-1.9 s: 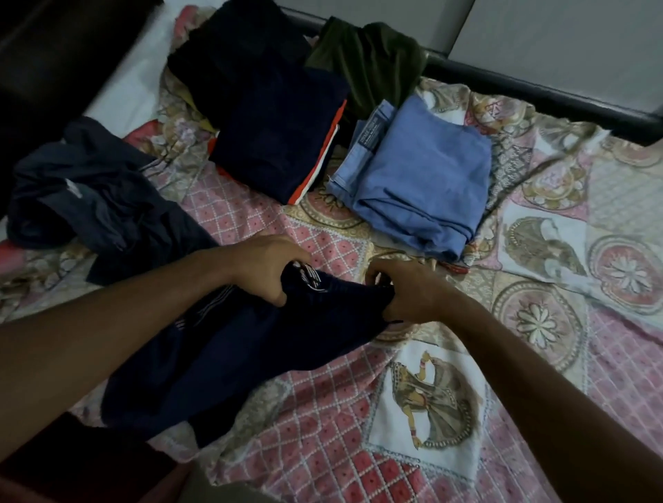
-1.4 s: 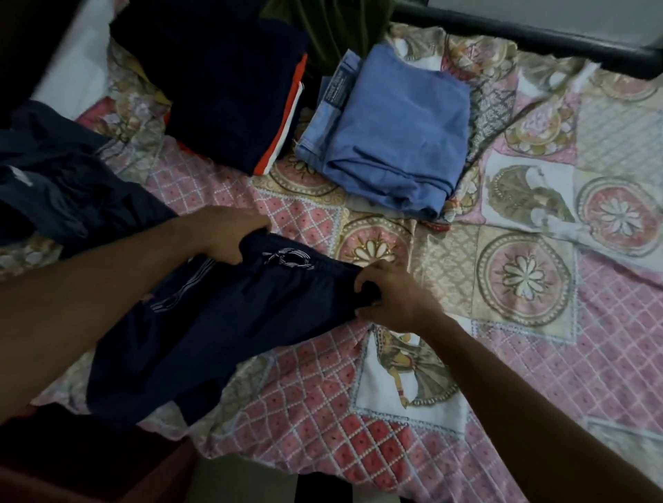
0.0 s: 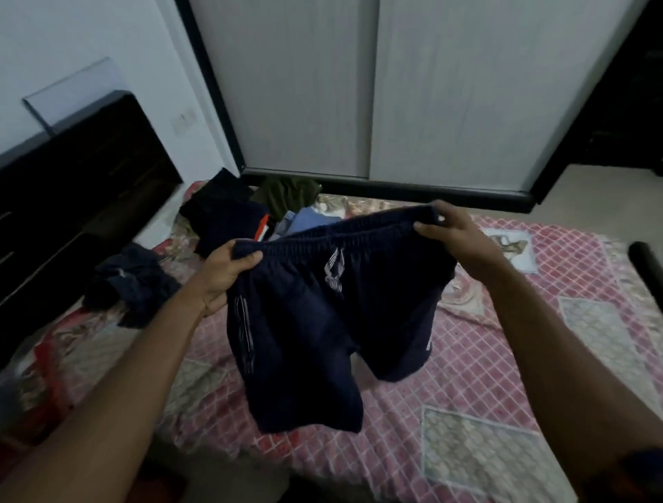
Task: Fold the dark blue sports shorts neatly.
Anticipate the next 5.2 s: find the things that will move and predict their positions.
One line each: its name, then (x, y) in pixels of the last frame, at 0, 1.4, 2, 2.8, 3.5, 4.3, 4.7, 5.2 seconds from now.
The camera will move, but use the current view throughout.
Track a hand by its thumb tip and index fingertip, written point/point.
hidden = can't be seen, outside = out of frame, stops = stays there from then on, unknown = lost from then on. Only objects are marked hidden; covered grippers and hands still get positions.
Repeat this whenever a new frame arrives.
dark blue sports shorts: (337, 311) (414, 304) (552, 184) (457, 383) (463, 352) (462, 348) (465, 327) (343, 253)
left hand: (263, 257)/(263, 250) (419, 273)/(435, 252) (526, 187)/(530, 161) (417, 456)/(423, 438) (438, 319)/(428, 316) (417, 396)/(437, 367) (430, 341)/(443, 342) (327, 256)/(335, 257)
right hand: (415, 227)/(417, 222) (456, 276)/(449, 261) (582, 190)/(586, 180) (471, 490)/(473, 483) (491, 346)/(497, 346) (458, 417)/(453, 380) (475, 369)/(474, 364) (382, 250)/(375, 242)

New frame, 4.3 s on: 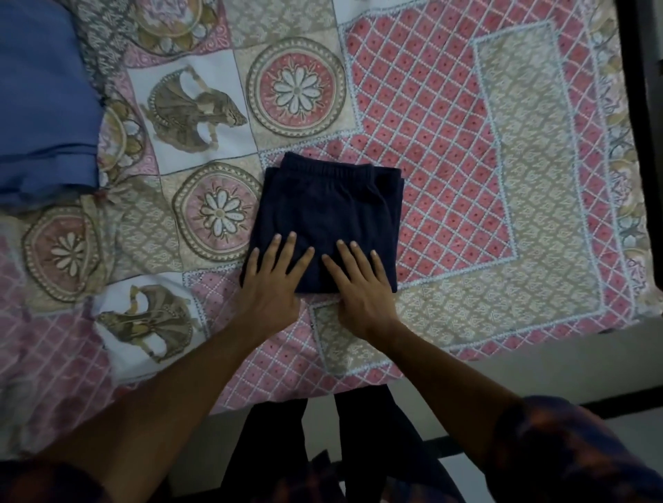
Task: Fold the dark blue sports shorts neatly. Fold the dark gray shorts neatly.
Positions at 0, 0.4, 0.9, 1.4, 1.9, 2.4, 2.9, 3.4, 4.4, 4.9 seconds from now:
dark blue sports shorts: (326, 218) (318, 203) outside outside outside outside outside outside outside outside
left hand: (291, 294)/(306, 247) (270, 245)/(295, 228) outside outside outside outside outside outside outside outside
right hand: (346, 295)/(331, 253) (347, 250)/(345, 242) (17, 124)/outside outside outside outside outside outside outside outside

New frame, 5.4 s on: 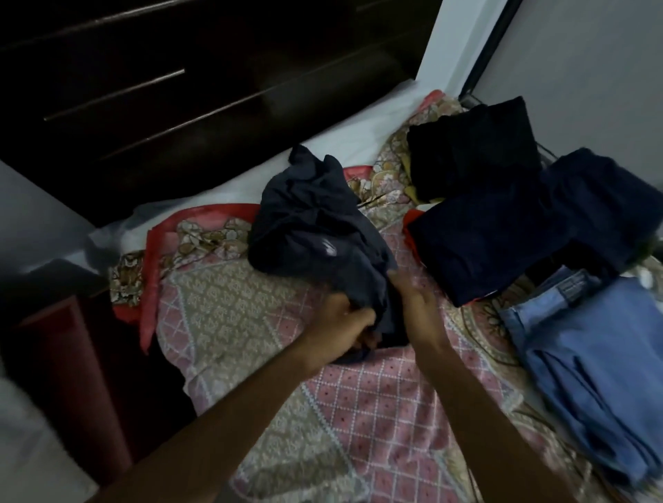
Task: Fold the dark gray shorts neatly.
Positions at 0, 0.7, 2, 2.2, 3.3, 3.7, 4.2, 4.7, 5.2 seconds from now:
dark gray shorts: (323, 244) (327, 249) outside outside outside outside outside outside outside
left hand: (372, 317)/(381, 324) (265, 265)/(265, 251) unknown
right hand: (381, 274)/(373, 292) (401, 331)/(394, 311) unknown

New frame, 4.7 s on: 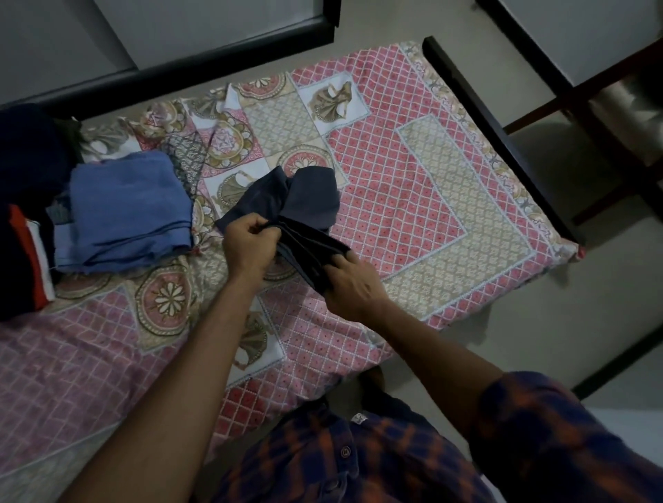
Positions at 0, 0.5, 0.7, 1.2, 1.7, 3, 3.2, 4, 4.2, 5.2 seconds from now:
dark gray shorts: (295, 220) (299, 216) (296, 226) (337, 230) (369, 220) (348, 244) (337, 235) (333, 230) (334, 225) (43, 300)
left hand: (274, 234)/(272, 239) (279, 224)/(271, 222) (265, 226)/(260, 222) (275, 212)/(258, 216) (263, 119)/(275, 117) (311, 275)/(317, 274) (290, 209)/(294, 218) (336, 277)/(332, 238) (327, 265)/(331, 251) (9, 315)/(29, 307)
right hand: (324, 283)/(327, 270) (332, 275)/(339, 246) (318, 270)/(321, 260) (416, 208)/(406, 205) (404, 97)/(394, 97) (391, 259)/(379, 253) (356, 197)/(347, 191) (357, 265)/(348, 243) (365, 240)/(360, 241) (53, 236)/(70, 237)

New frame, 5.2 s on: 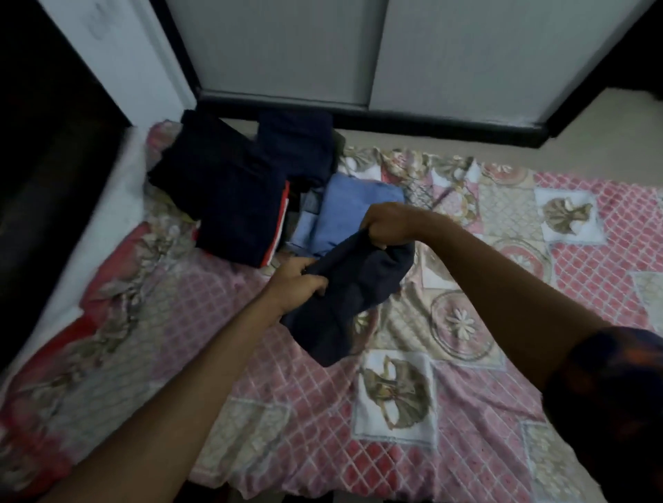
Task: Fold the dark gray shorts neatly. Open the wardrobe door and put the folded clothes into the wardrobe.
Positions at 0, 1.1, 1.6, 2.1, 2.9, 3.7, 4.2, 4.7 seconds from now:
dark gray shorts: (347, 290) (297, 141) (302, 142) stops
left hand: (323, 290)/(324, 287) (307, 155)/(301, 150) (306, 161)/(282, 126) (288, 146)/(287, 139) (349, 215)/(346, 223) unknown
right hand: (380, 243)/(386, 248) (322, 141)/(331, 132) (308, 151)/(315, 134) (339, 145)/(342, 135) (455, 199)/(454, 205) unknown

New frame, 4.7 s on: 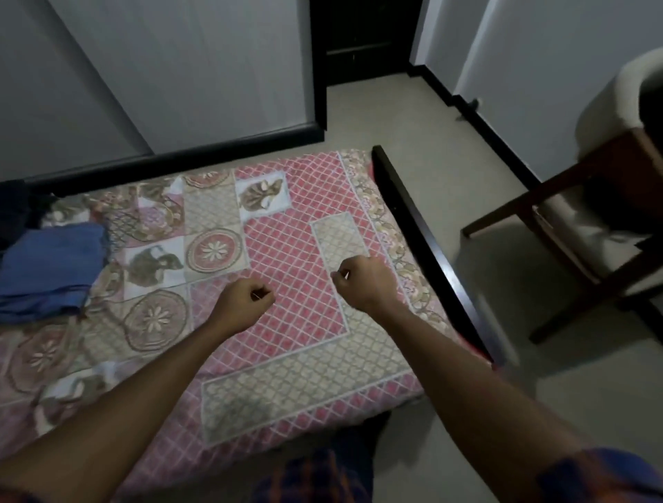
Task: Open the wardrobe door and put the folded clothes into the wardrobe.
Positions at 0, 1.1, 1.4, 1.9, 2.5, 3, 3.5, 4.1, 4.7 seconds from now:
left hand: (273, 297)/(269, 306) (355, 204)/(358, 205) (363, 156)/(365, 155) (299, 132)/(303, 127) (263, 103)/(263, 101) (240, 91)/(239, 92) (183, 124)/(183, 120) (90, 162)/(84, 156) outside
right hand: (335, 274)/(344, 287) (388, 176)/(385, 183) (383, 138)/(379, 144) (322, 107)/(324, 112) (263, 70)/(265, 73) (229, 64)/(231, 68) (156, 85)/(159, 88) (67, 135)/(74, 136) outside

